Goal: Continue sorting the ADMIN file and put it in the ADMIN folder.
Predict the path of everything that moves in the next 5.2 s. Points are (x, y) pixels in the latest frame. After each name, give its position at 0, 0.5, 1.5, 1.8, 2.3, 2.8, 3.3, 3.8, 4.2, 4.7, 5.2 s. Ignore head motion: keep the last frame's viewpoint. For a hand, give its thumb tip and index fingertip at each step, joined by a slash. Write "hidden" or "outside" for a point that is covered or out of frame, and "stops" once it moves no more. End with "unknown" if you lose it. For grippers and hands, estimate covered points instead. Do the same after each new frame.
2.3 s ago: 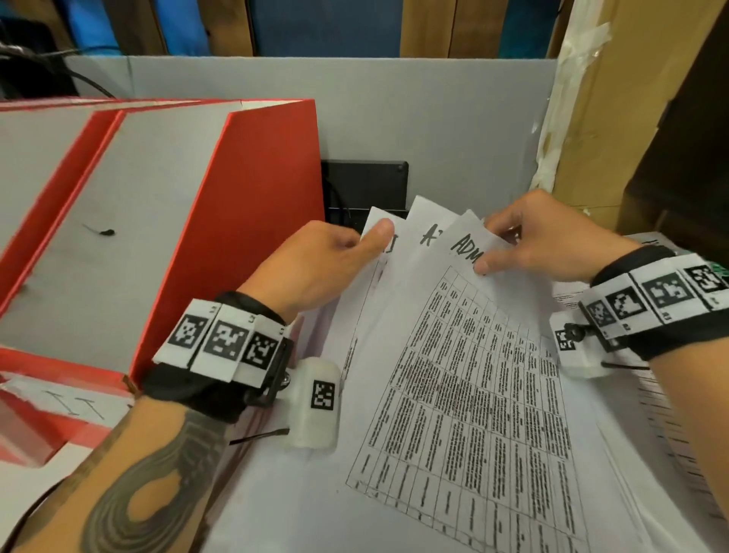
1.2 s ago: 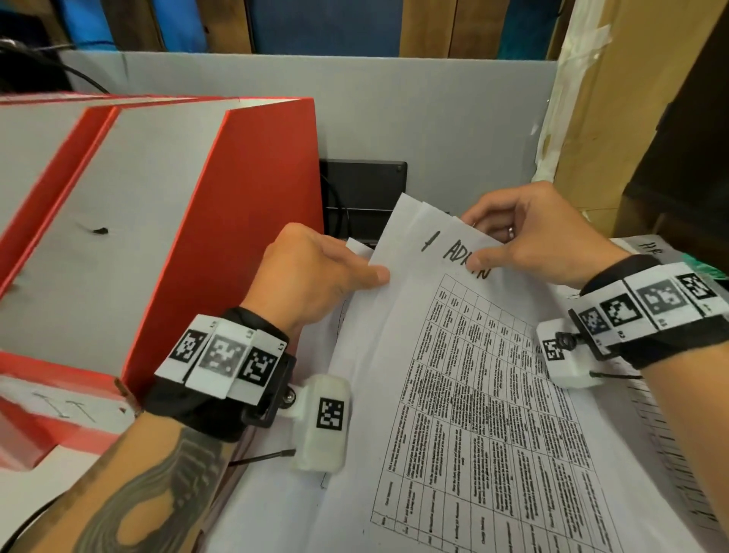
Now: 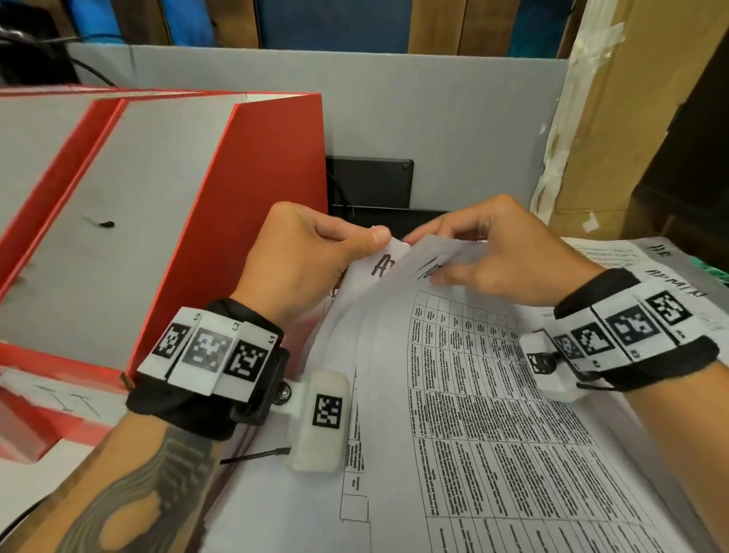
bundle of ADMIN sheets: (496, 416) (490, 424) (476, 409) (474, 409) (463, 397) (467, 417) (450, 406) (478, 438) (462, 429) stops
left hand: (387, 232)/(384, 241) (384, 226)/(381, 230) (359, 252)/(342, 207) (378, 252)/(344, 204) (376, 239)/(349, 212) (415, 240)/(430, 246) (404, 237)/(390, 247) (362, 294)/(329, 270) (331, 297)/(319, 262) (350, 254)/(339, 210) (429, 210)/(407, 249)
right hand: (432, 280)/(427, 270) (420, 281)/(415, 266) (462, 284)/(455, 240) (448, 289)/(443, 274) (441, 251)/(449, 239) (446, 305)/(461, 287) (473, 298)/(470, 292) (479, 300)/(464, 294) (447, 305)/(429, 296) (428, 298)/(418, 273) (445, 310)/(442, 261)

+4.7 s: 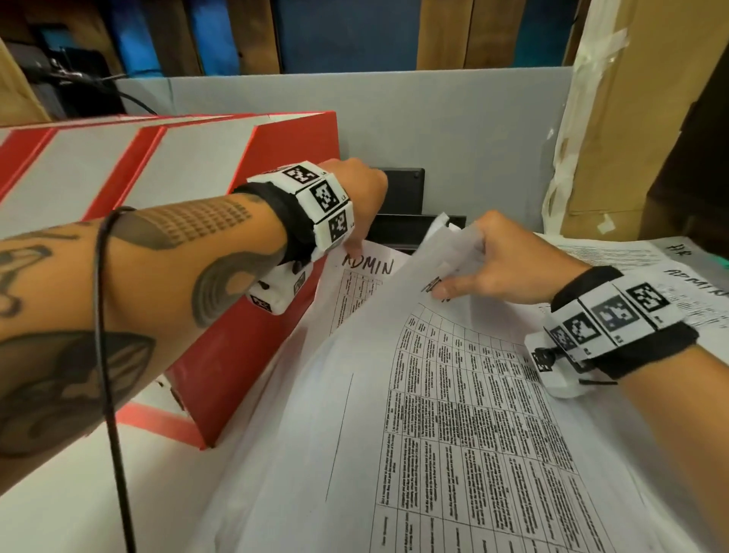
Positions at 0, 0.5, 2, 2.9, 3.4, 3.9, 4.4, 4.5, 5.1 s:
bundle of ADMIN sheets: (467, 422) (463, 422) (471, 425) (468, 170) (451, 189) (452, 168) (447, 188) (446, 188) (453, 173)
left hand: (361, 256)/(351, 216) (433, 213)/(413, 250) (388, 302)/(385, 274) (415, 18)/(375, 36) (396, 107)/(381, 115) (406, 107)/(372, 94) (415, 163)/(386, 154) (418, 180)/(388, 172) (382, 49)/(376, 67)
right hand: (433, 295)/(424, 272) (450, 306)/(446, 260) (465, 318)/(454, 303) (590, 98)/(650, 71) (527, 143)/(546, 113) (525, 142)/(548, 106) (482, 209)/(508, 184) (467, 235)/(499, 202) (537, 107)/(585, 45)

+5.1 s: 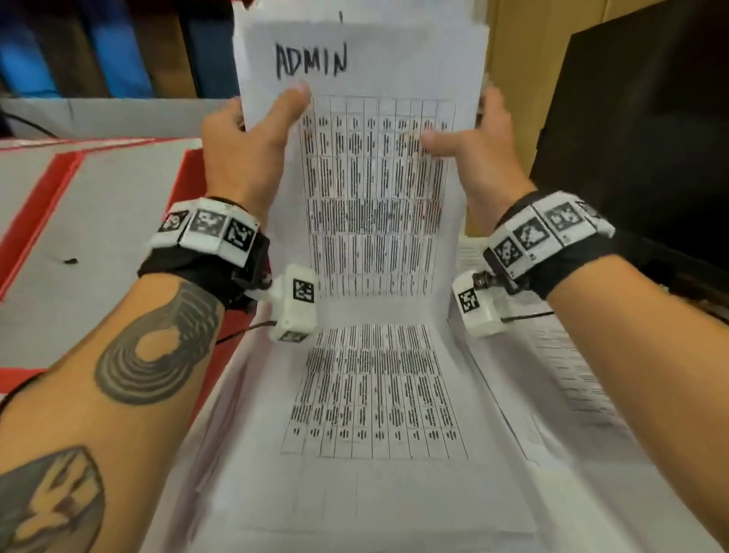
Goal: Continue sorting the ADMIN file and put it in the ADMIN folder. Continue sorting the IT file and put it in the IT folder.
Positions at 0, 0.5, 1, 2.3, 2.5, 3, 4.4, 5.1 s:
bundle of ADMIN sheets: (370, 188) (356, 168) (361, 179) (470, 216) (488, 216) (490, 210) (538, 284) (537, 263)
pile of printed sheets: (575, 382) (575, 382) (575, 382) (575, 382) (575, 382) (626, 377) (640, 358) (619, 359)
left hand: (301, 90)/(297, 104) (336, 27)/(315, 70) (321, 131)/(316, 133) (397, 193)/(370, 179) (416, 203)/(392, 188) (420, 197)/(398, 182) (495, 282)/(472, 270) (477, 210)/(459, 210)
right hand: (426, 136)/(453, 92) (445, 76)/(438, 11) (433, 133)/(458, 100) (568, 342)/(520, 294) (576, 348)/(523, 302) (571, 336)/(556, 301) (573, 329)/(573, 300) (564, 341)/(530, 299)

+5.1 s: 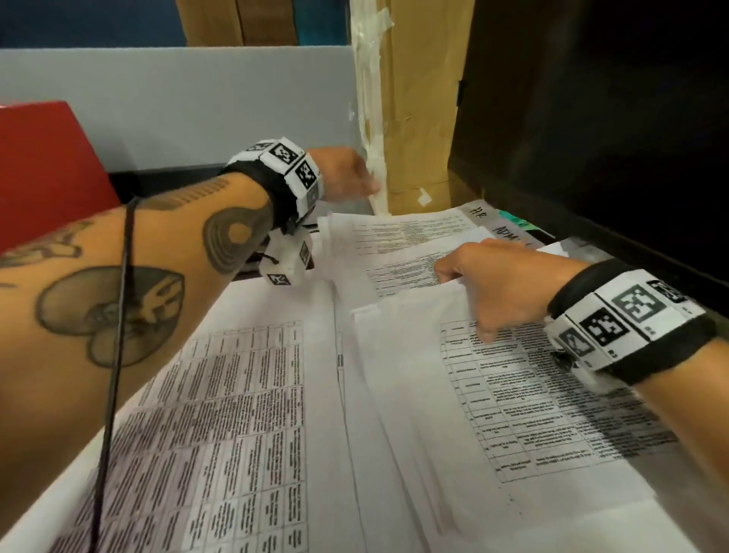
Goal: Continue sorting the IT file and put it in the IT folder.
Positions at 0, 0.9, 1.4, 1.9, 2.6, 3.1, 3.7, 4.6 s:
bundle of IT sheets: (211, 422) (229, 407) (240, 430) (286, 388) (328, 423) (332, 434) (315, 432) (323, 431)
pile of printed sheets: (530, 393) (350, 521) stops
left hand: (381, 187)/(365, 187) (192, 300)/(173, 273) (203, 303)/(178, 289) (175, 257)/(152, 260) (197, 275)/(179, 270) (200, 340)/(205, 310) (203, 265)/(200, 253) (189, 287)/(194, 273)
right hand: (481, 346)/(443, 297) (193, 315)/(193, 251) (236, 298)/(226, 282) (305, 227)/(302, 230) (260, 303)/(255, 301) (311, 296)/(276, 268) (260, 312)/(247, 284) (270, 314)/(246, 291)

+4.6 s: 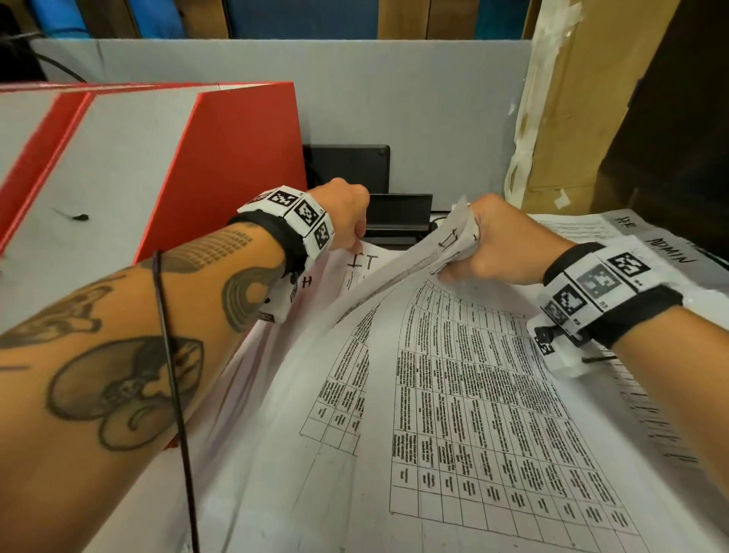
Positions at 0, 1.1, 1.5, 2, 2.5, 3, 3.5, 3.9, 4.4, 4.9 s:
left hand: (356, 246)/(358, 236) (357, 283)/(355, 257) (400, 238)/(391, 231) (357, 290)/(358, 268) (385, 243)/(376, 242) (353, 291)/(346, 263) (359, 241)/(349, 219) (428, 242)/(423, 248) (352, 280)/(350, 257) (362, 242)/(350, 229)
right hand: (437, 278)/(420, 255) (443, 278)/(438, 268) (431, 277)/(410, 230) (446, 284)/(441, 274) (425, 282)/(417, 263) (437, 287)/(427, 272) (431, 286)/(419, 262) (434, 284)/(422, 259) (436, 287)/(431, 274) (426, 290)/(422, 270)

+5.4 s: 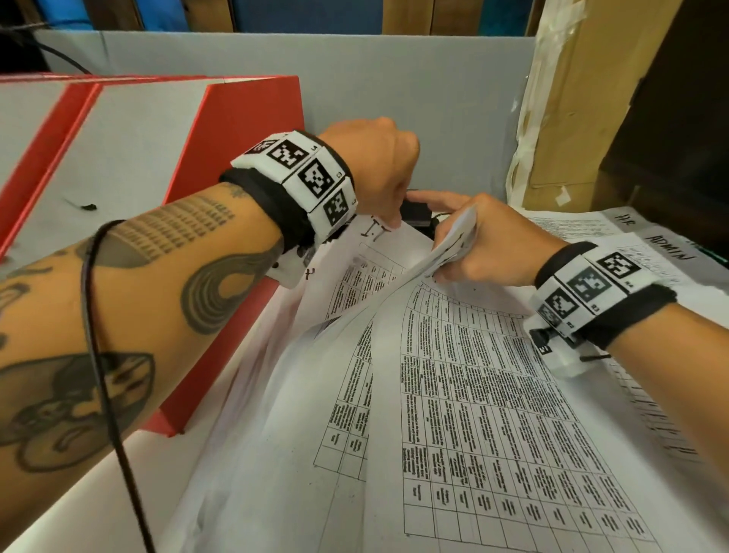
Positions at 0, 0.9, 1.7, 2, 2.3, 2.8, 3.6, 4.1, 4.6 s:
left hand: (399, 218)/(390, 202) (359, 261)/(353, 240) (371, 223)/(368, 201) (399, 234)/(400, 236) (368, 248)/(351, 238) (351, 237)/(342, 230) (375, 236)/(351, 236) (346, 240)/(343, 235) (430, 188)/(423, 216)
right hand: (428, 281)/(418, 262) (428, 285)/(424, 273) (421, 285)/(419, 263) (420, 282)/(420, 272) (422, 287)/(416, 264) (423, 280)/(416, 266) (421, 284)/(411, 252) (420, 282)/(415, 269) (428, 279)/(434, 234)

